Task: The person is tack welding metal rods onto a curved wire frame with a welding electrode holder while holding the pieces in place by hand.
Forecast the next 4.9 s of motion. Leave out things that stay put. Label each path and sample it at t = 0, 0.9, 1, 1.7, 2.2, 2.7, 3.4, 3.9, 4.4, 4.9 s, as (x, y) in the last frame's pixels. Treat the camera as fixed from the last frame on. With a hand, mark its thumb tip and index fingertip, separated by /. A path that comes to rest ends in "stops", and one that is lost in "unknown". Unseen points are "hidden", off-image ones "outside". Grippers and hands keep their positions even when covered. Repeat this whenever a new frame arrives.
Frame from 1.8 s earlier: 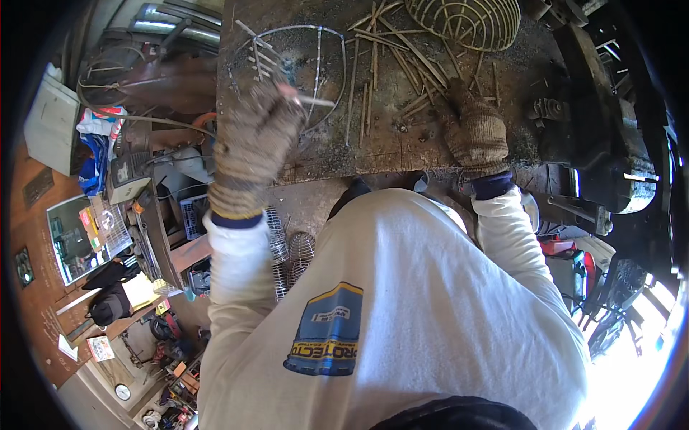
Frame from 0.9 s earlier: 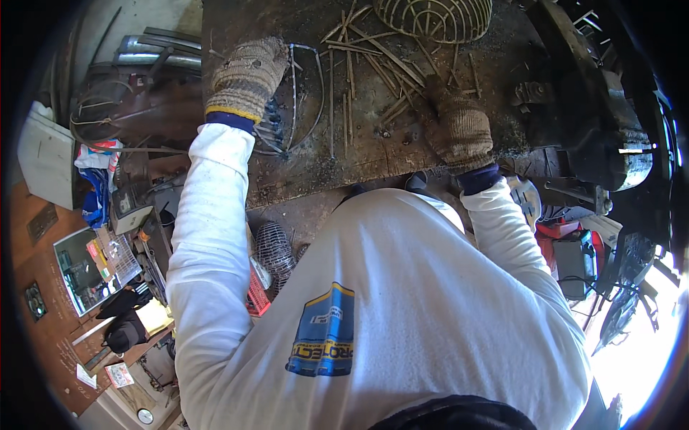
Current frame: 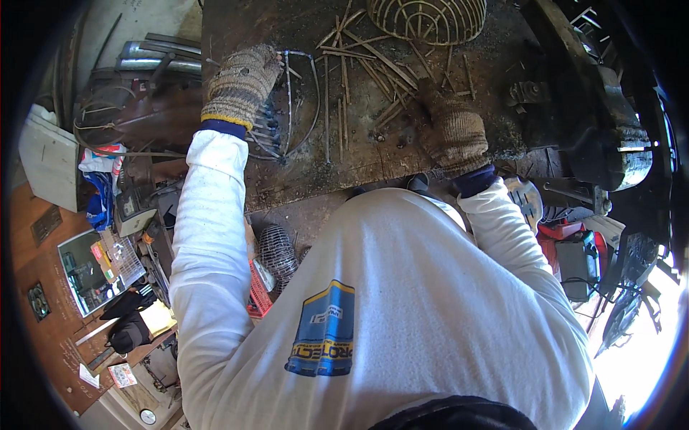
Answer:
left hand: (278, 59)/(266, 54) (277, 63)/(270, 55) (277, 64)/(270, 55) (278, 70)/(266, 57) (277, 77)/(266, 67) (269, 87)/(253, 78) (268, 90)/(257, 77) (282, 95)/(269, 89) (283, 71)/(274, 62) (288, 63)/(276, 55)

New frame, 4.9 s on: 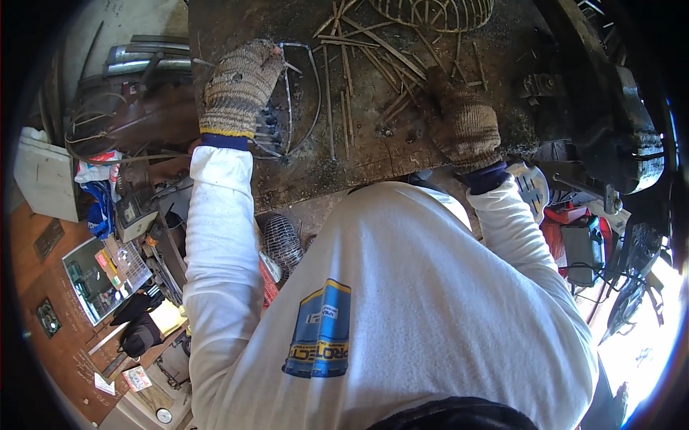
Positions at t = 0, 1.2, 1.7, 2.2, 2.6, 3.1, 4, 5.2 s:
short metal rod: (292, 67) (288, 64) (289, 64) (273, 61) (288, 97) (315, 162) (270, 61) (288, 66)
left hand: (283, 55)/(270, 47) (275, 58)/(272, 45) (275, 56)/(272, 44) (255, 55)/(249, 44) (297, 156)/(301, 135) (321, 170)/(303, 143) (258, 57)/(253, 42) (280, 55)/(273, 60)
right hand: (425, 102)/(433, 82) (427, 104)/(433, 81) (426, 102)/(433, 82) (426, 99)/(437, 72) (371, 139)/(353, 87) (338, 156)/(324, 121) (388, 131)/(386, 94) (387, 135)/(379, 99)

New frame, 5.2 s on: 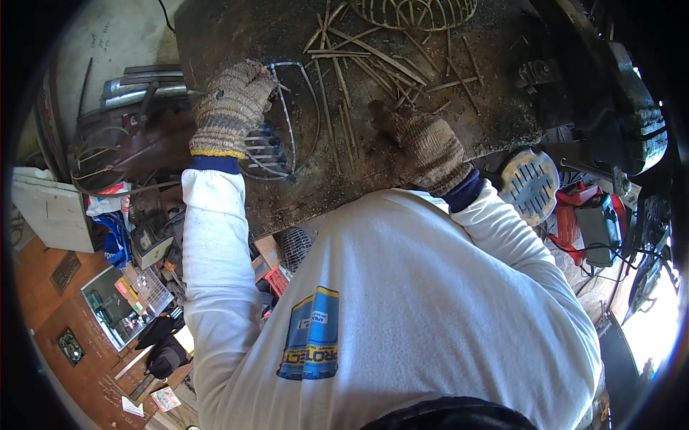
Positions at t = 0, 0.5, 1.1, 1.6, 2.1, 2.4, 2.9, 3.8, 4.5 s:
short metal rod: (282, 86) (285, 83) (286, 85) (286, 86) (285, 86) (286, 86) (286, 86) (234, 61) (274, 77)
left hand: (273, 76)/(267, 81) (270, 74)/(269, 77) (268, 78)/(257, 72) (267, 76)/(257, 72) (266, 73)/(256, 69) (267, 73)/(256, 70) (267, 73)/(258, 70) (211, 46)/(210, 44) (265, 62)/(255, 50)

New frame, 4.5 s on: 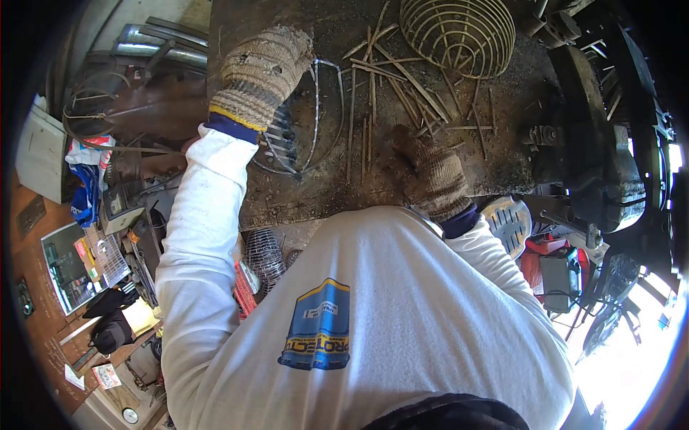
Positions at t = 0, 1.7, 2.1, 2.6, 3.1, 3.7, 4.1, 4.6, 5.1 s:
left hand: (308, 55)/(300, 40) (304, 60)/(304, 45) (308, 60)/(304, 44) (302, 56)/(301, 39) (240, 66)/(233, 46) (234, 179)/(227, 173) (244, 184)/(234, 177) (244, 182)/(233, 176) (265, 91)/(262, 73)

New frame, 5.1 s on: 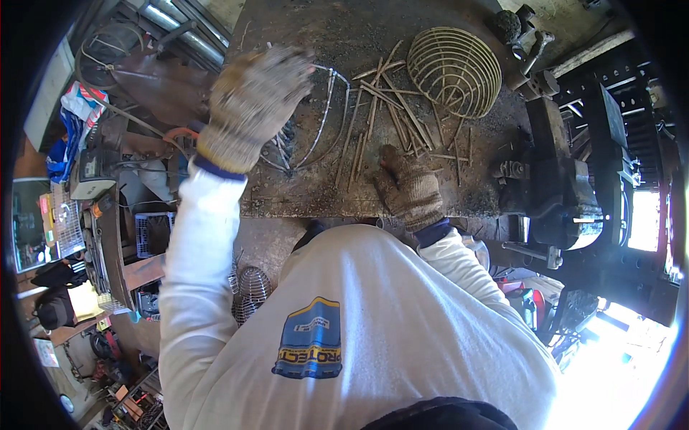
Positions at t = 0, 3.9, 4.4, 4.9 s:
left hand: (288, 83)/(290, 66) (322, 71)/(315, 58) (321, 71)/(315, 57) (319, 69)/(321, 54)

